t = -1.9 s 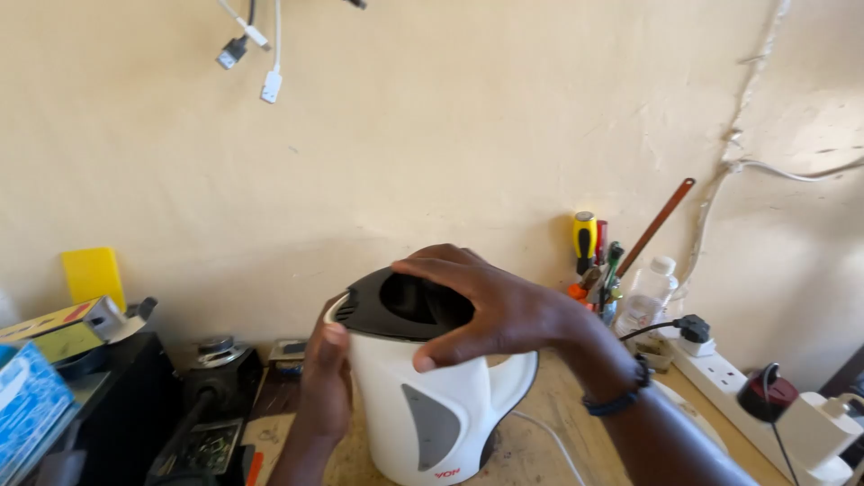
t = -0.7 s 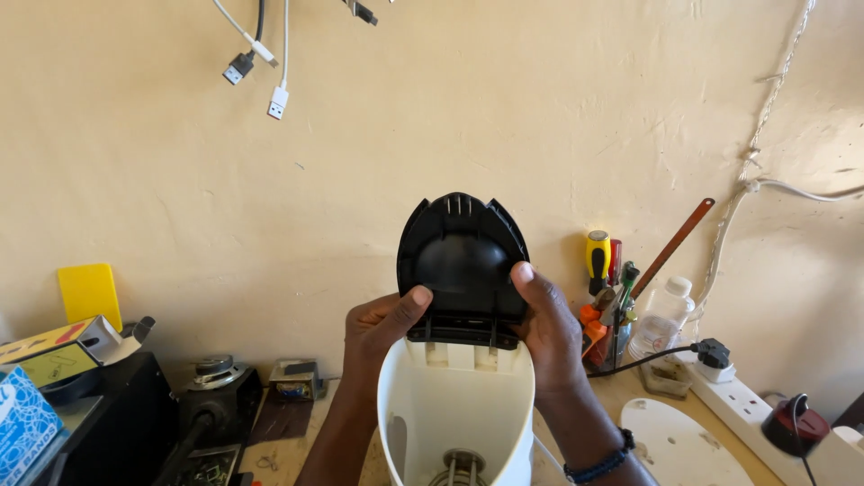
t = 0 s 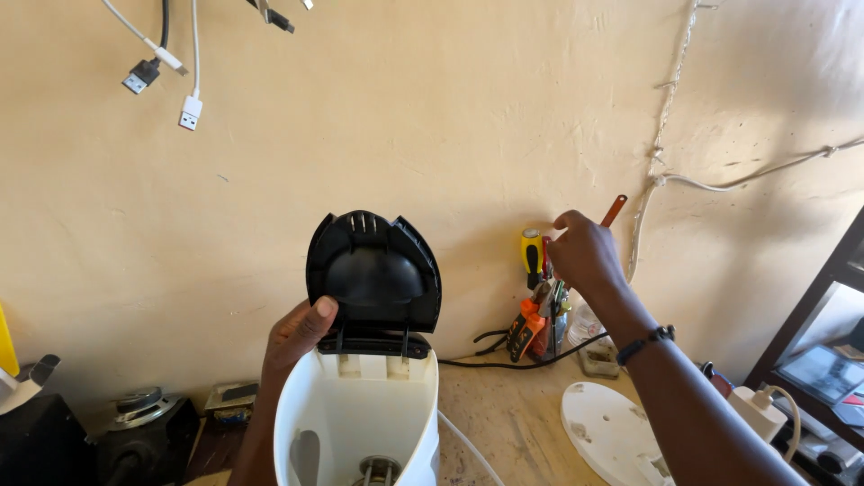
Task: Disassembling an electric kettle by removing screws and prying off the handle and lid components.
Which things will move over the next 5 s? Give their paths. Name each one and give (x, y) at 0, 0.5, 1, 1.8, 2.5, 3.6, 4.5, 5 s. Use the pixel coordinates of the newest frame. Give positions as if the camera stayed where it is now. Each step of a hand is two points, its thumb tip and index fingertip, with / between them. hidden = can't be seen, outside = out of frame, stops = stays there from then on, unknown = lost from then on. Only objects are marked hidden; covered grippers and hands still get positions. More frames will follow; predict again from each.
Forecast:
white electric kettle with black lid: (362, 392) (365, 391) (368, 391) (388, 375) (390, 381) (394, 402) (392, 402) (399, 393)
red-handled screwdriver: (547, 262) (547, 242) (565, 188) (401, 179) (403, 190) (422, 221) (408, 212) (413, 187)
left hand: (333, 300)/(300, 338) (340, 304)/(297, 345) (341, 304)/(299, 346) (324, 287)/(294, 347) (323, 285)/(295, 334) (357, 287)/(368, 287) (354, 286)/(367, 282) (363, 278)/(371, 280)
right hand: (552, 239)/(555, 227) (557, 232)/(547, 214) (608, 166)/(595, 141) (474, 134)/(483, 104) (465, 138)/(472, 112) (449, 95)/(423, 88) (436, 91)/(407, 89) (410, 103)/(415, 111)

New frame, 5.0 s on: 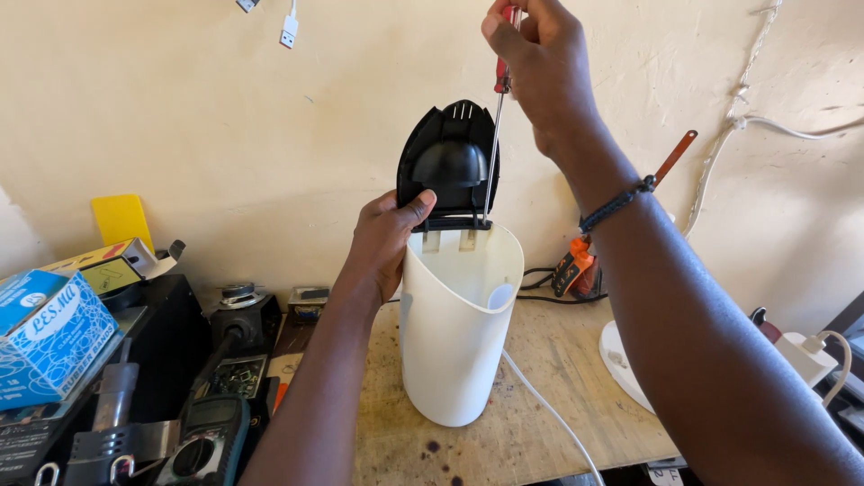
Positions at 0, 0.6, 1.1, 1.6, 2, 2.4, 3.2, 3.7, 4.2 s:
red-handled screwdriver: (502, 81) (487, 83) (491, 82) (493, 81) (489, 85) (496, 80) (484, 86) (468, 79) (477, 75)
right hand: (489, 22)/(494, 30) (480, 24)/(485, 43) (487, 34)/(486, 37) (503, 5)/(493, 13) (499, 7)/(481, 28) (489, 19)/outside (478, 17)/(470, 17) (485, 17)/outside (483, 9)/outside

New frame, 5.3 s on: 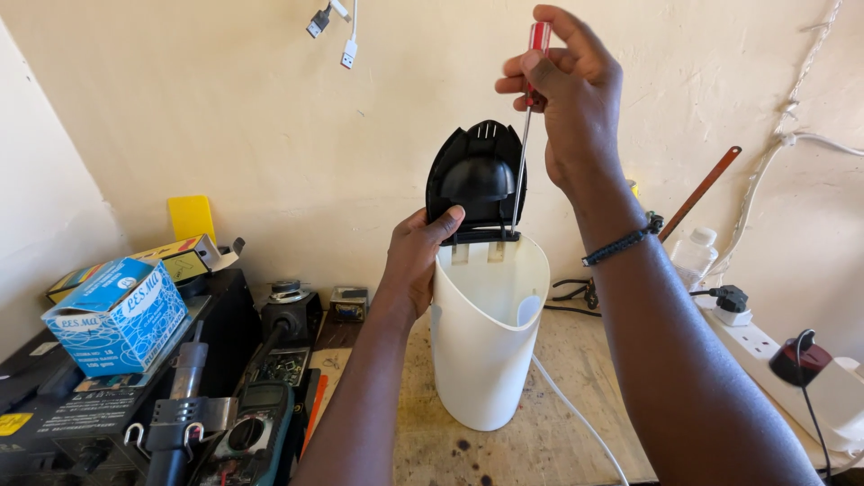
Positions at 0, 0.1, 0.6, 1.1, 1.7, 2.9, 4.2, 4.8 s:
red-handled screwdriver: (531, 96) (528, 95) (530, 92) (528, 92) (533, 88) (537, 203) (555, 306) (562, 80)
right hand: (530, 60)/(531, 16) (540, 54)/(530, 15) (524, 50)/(526, 16) (530, 70)/(543, 9) (512, 87)/(515, 56) (516, 225)/(512, 223) (556, 327)/(556, 327) (554, 33)/(584, 25)

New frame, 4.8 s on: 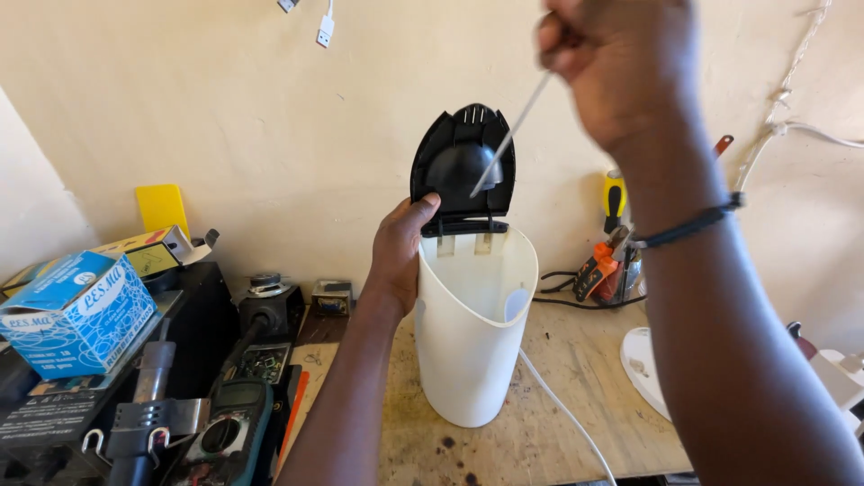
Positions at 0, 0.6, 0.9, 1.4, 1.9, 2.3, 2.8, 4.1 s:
red-handled screwdriver: (556, 61) (445, 63) (436, 65) (437, 78) (423, 80) (422, 79) stops
left hand: (435, 197)/(452, 192) (425, 215)/(408, 230) (428, 225)/(418, 233) (424, 225)/(407, 235) (436, 237)/(413, 238) (431, 230)/(413, 236) (422, 228)/(405, 233) (416, 214)/(409, 230)
right hand: (549, 9)/(581, 0) (417, 58)/(416, 6) (413, 68)/(406, 10) (422, 33)/(413, 25) (393, 41)/(435, 30) (389, 42)/(439, 37) (400, 32)/(451, 47) (391, 46)/(438, 43)

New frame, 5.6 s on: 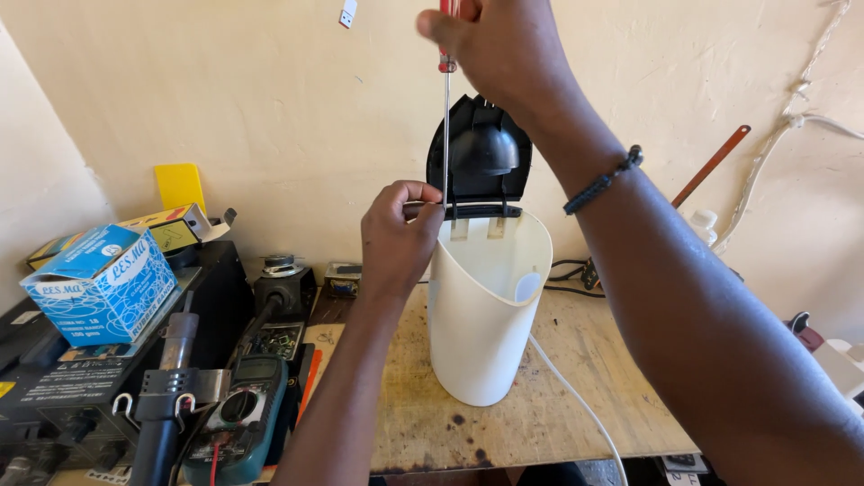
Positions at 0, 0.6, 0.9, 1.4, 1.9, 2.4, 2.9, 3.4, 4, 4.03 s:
red-handled screwdriver: (447, 59) (454, 58) (450, 60) (454, 60) (597, 22) (632, 269) (592, 291) (575, 309) stops
left hand: (432, 208)/(442, 201) (439, 218)/(445, 208) (434, 214)/(447, 207) (433, 216)/(449, 215) (433, 208)/(449, 214) (445, 213)/(446, 221) (443, 204)/(436, 212) (438, 205)/(439, 217) (441, 203)/(429, 215) (442, 203)/(430, 214)
right hand: (421, 22)/(479, 35) (463, 37)/(438, 32) (439, 28)/(455, 46) (438, 29)/(484, 28) (591, 29)/(613, 14) (629, 255)/(657, 255) (609, 276)/(628, 275) (584, 300)/(580, 294) stops

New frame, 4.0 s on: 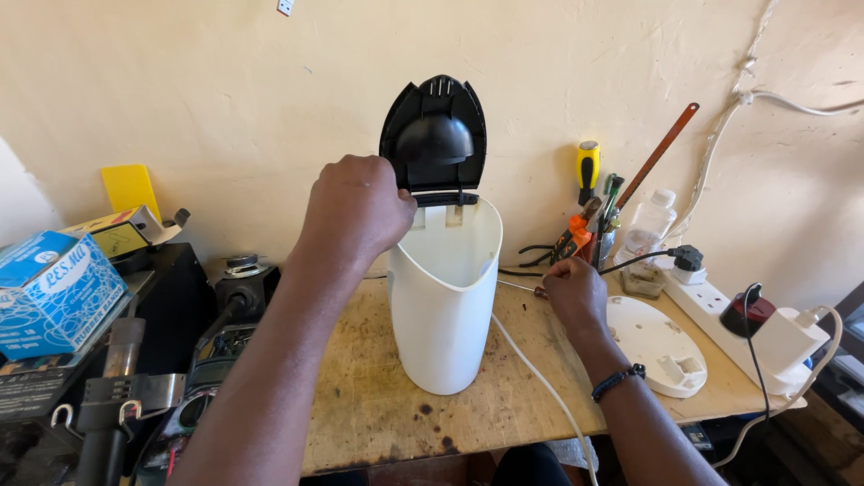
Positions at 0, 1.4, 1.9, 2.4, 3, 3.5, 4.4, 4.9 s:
left hand: (395, 191)/(384, 203) (390, 130)/(391, 126) (373, 260)/(377, 262) (394, 271)/(401, 277) (403, 271)/(403, 275) (400, 270)/(403, 275) (401, 273)/(409, 282) (413, 268)/(428, 265)
right hand: (549, 281)/(546, 273) (523, 280)/(519, 282) (520, 298)/(525, 304) (522, 253)/(522, 253) (254, 245)/(258, 246) (240, 250)/(239, 255) (534, 215)/(520, 202) (479, 230)/(468, 214)

